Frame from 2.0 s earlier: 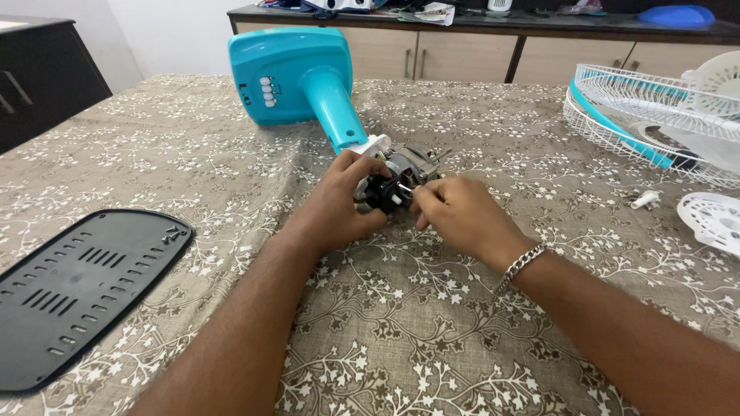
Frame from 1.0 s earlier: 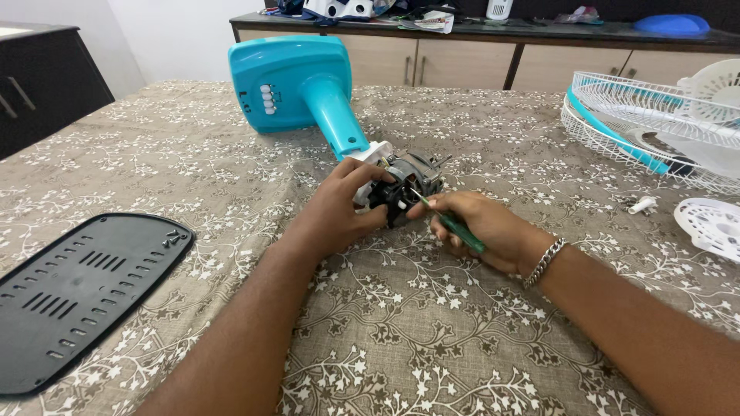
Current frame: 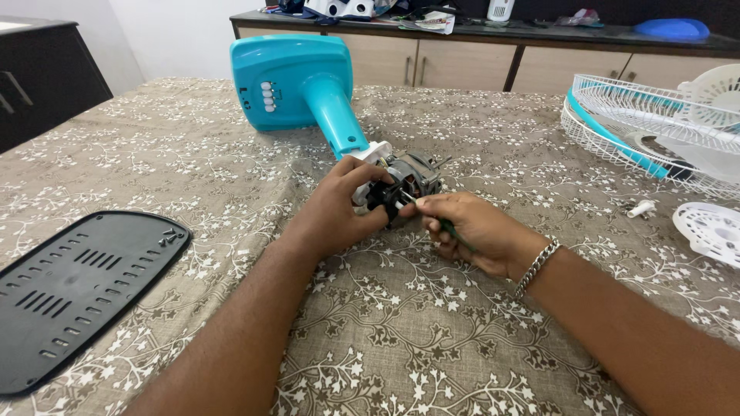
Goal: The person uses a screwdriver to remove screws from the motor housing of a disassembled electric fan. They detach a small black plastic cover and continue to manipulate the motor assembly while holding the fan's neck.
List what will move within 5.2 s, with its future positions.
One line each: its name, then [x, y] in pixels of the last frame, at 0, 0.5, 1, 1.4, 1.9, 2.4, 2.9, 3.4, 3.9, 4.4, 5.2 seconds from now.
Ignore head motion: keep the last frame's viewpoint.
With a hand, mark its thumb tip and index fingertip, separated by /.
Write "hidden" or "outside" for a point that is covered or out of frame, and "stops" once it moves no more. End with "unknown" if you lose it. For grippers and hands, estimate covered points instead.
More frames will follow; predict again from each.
green screwdriver: [444, 224] [414, 200] [432, 199] [438, 229] [439, 224] [440, 226] [438, 226] [438, 226] [438, 226] [436, 230] [438, 222]
right hand: [422, 203]/[404, 219] [422, 202]/[421, 222] [416, 204]/[420, 212] [432, 200]/[416, 211] [429, 204]/[412, 216] [431, 204]/[416, 217] [430, 204]/[415, 218] [430, 204]/[413, 217] [429, 203]/[412, 215] [419, 203]/[410, 207] [425, 199]/[412, 214]

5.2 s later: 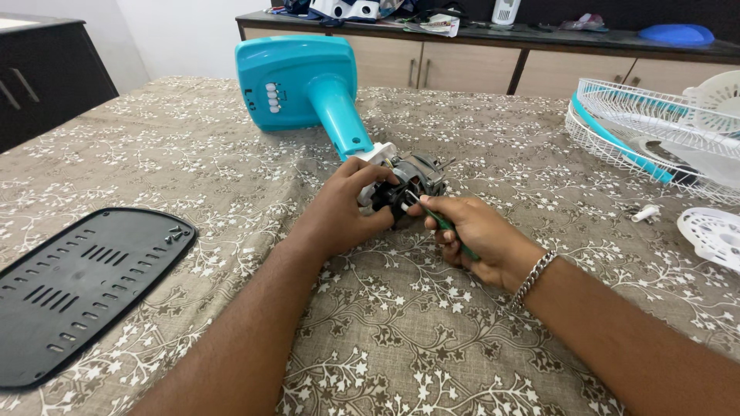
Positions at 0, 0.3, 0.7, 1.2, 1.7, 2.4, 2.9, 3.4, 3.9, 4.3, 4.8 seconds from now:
green screwdriver: [443, 223] [440, 224] [439, 224] [442, 229] [430, 206] [432, 209] [447, 188] [447, 184] [443, 184] [448, 189] [456, 193]
left hand: [389, 215]/[392, 181] [389, 214]/[392, 179] [389, 215]/[391, 180] [389, 213]/[392, 179] [387, 216]/[392, 180] [389, 216]/[393, 180] [390, 215]/[393, 180] [392, 216]/[393, 179] [387, 215]/[392, 178] [387, 216]/[393, 179] [410, 216]/[409, 198]
right hand: [429, 200]/[417, 215] [424, 201]/[413, 217] [425, 200]/[413, 218] [426, 200]/[412, 213] [416, 208]/[419, 214] [414, 218]/[416, 206] [411, 194]/[410, 209] [411, 196]/[414, 203] [410, 196]/[415, 199] [418, 205]/[424, 206] [424, 209]/[426, 210]

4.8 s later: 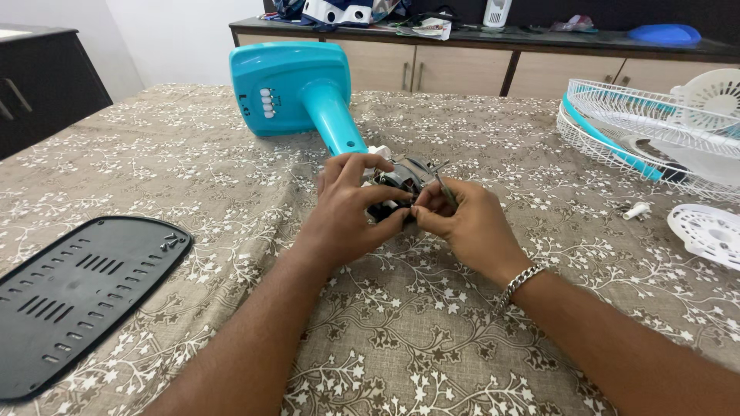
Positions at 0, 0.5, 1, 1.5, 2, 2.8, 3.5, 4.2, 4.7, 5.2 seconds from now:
green screwdriver: [449, 194] [452, 201] [504, 173] [522, 196] [510, 204] [494, 192] [483, 203] [482, 201] [490, 210] [599, 205]
small black plastic cover: [390, 208] [387, 211] [399, 219] [438, 197] [357, 140] [407, 157] [422, 165] [426, 166] [436, 171] [535, 167]
left hand: [403, 218]/[402, 200] [408, 220]/[410, 203] [413, 220]/[412, 209] [421, 175]/[433, 164] [327, 139]/[342, 133] [381, 160]/[389, 156] [401, 173]/[403, 166] [406, 176]/[408, 169] [416, 179]/[417, 174] [404, 174]/[404, 170]
right hand: [417, 211]/[420, 212] [422, 213]/[420, 210] [466, 188]/[465, 183] [494, 223]/[492, 212] [490, 225]/[496, 230] [461, 161]/[462, 171] [455, 169]/[446, 169] [454, 168]/[446, 169] [458, 171]/[455, 173] [552, 163]/[551, 180]

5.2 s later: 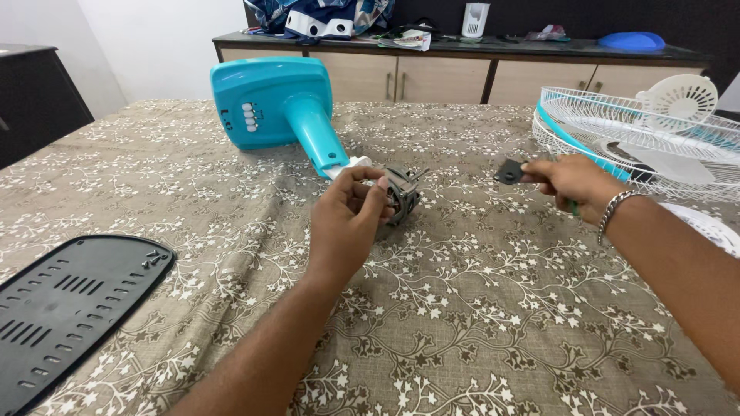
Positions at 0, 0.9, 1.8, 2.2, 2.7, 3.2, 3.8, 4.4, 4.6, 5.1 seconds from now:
turquoise fan body with motor: [312, 132] [312, 130] [308, 131] [310, 132] [302, 129] [242, 138] [208, 196] [220, 203] [220, 200] [214, 202]
green screwdriver: [573, 207] [537, 146] [397, 217] [433, 182] [428, 192] [440, 181] [453, 170] [491, 213] [480, 199] [449, 218]
small black plastic cover: [510, 172] [533, 191] stops
left hand: [381, 183]/[382, 179] [352, 220]/[341, 189] [343, 199]/[343, 191] [306, 140]/[304, 156] [328, 134]/[327, 157] [335, 136]/[340, 153] [331, 172]/[313, 191] [333, 202]/[331, 218] [357, 186]/[356, 199] [429, 209]/[417, 147]
right hand: [528, 167]/[527, 184] [504, 160]/[517, 171] [376, 216]/[380, 238] [394, 185]/[429, 165] [391, 204]/[402, 192] [447, 175]/[437, 177] [433, 176]/[420, 171] [474, 194]/[462, 197] [472, 188]/[458, 180] [445, 199]/[434, 213]

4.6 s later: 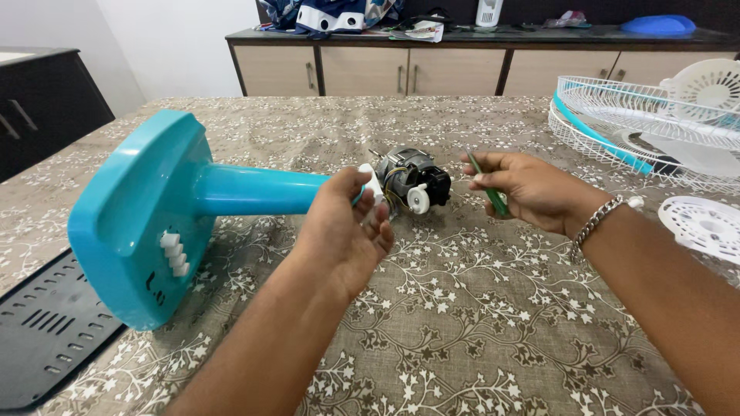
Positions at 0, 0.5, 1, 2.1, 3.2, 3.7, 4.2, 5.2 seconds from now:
green screwdriver: [489, 188] [457, 208] [463, 201] [450, 193] [451, 192] [431, 184] [449, 197] [451, 196]
left hand: [364, 177]/[362, 190] [436, 199]/[424, 137] [419, 197]/[412, 152] [415, 193]/[412, 149] [414, 196]/[412, 153] [414, 196]/[412, 152] [418, 194]/[413, 154] [416, 179]/[420, 170]
right hand: [481, 178]/[466, 170] [453, 189]/[442, 203] [457, 190]/[443, 200] [454, 186]/[435, 198] [444, 182]/[451, 193] [435, 189]/[446, 215] [446, 188]/[429, 203] [468, 175]/[463, 182]

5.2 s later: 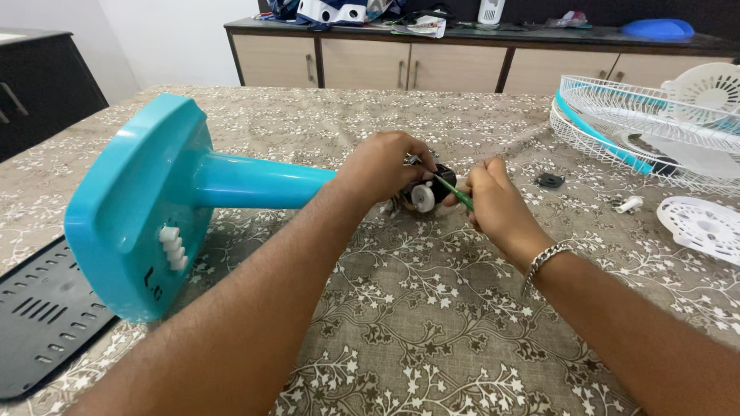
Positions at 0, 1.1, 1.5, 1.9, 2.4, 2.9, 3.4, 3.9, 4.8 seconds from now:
left hand: [424, 177]/[428, 167] [422, 177]/[431, 151] [418, 179]/[429, 160] stops
right hand: [478, 175]/[471, 181] [458, 194]/[472, 204] [465, 201]/[454, 223] [470, 193]/[447, 209] [463, 195]/[462, 198] [468, 192]/[466, 197] [475, 178]/[457, 208] [469, 190]/[459, 203] [472, 188]/[443, 206]

